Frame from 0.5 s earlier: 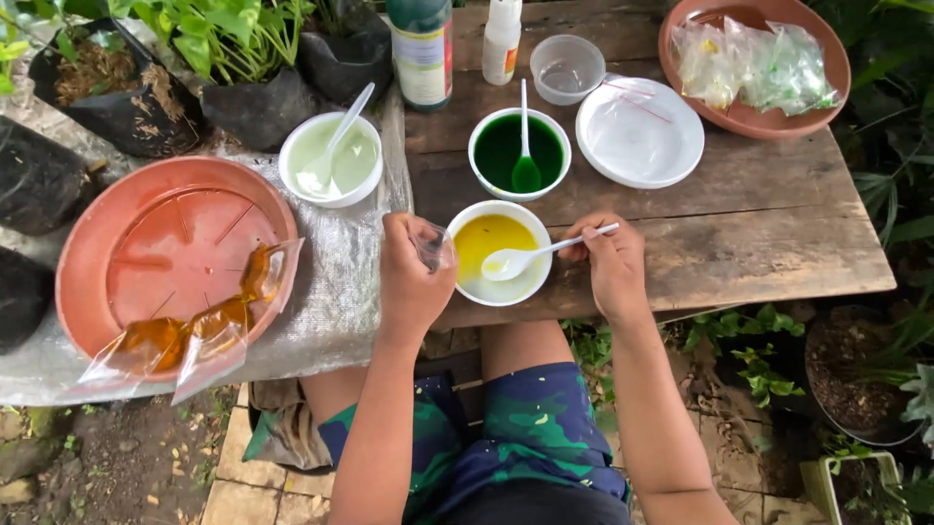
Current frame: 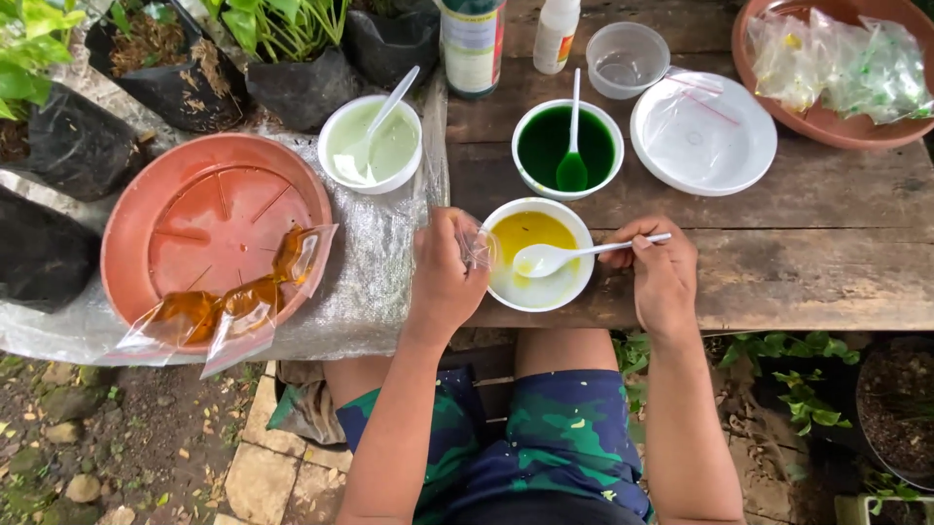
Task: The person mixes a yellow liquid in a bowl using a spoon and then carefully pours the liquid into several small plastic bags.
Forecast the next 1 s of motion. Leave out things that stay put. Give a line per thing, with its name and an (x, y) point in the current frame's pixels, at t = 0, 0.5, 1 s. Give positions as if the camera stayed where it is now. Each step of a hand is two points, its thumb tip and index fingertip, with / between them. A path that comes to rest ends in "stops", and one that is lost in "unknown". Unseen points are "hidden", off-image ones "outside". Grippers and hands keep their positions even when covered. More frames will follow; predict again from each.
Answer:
right hand: (635, 237)/(617, 237) (640, 241)/(623, 239) (660, 241)/(633, 249)

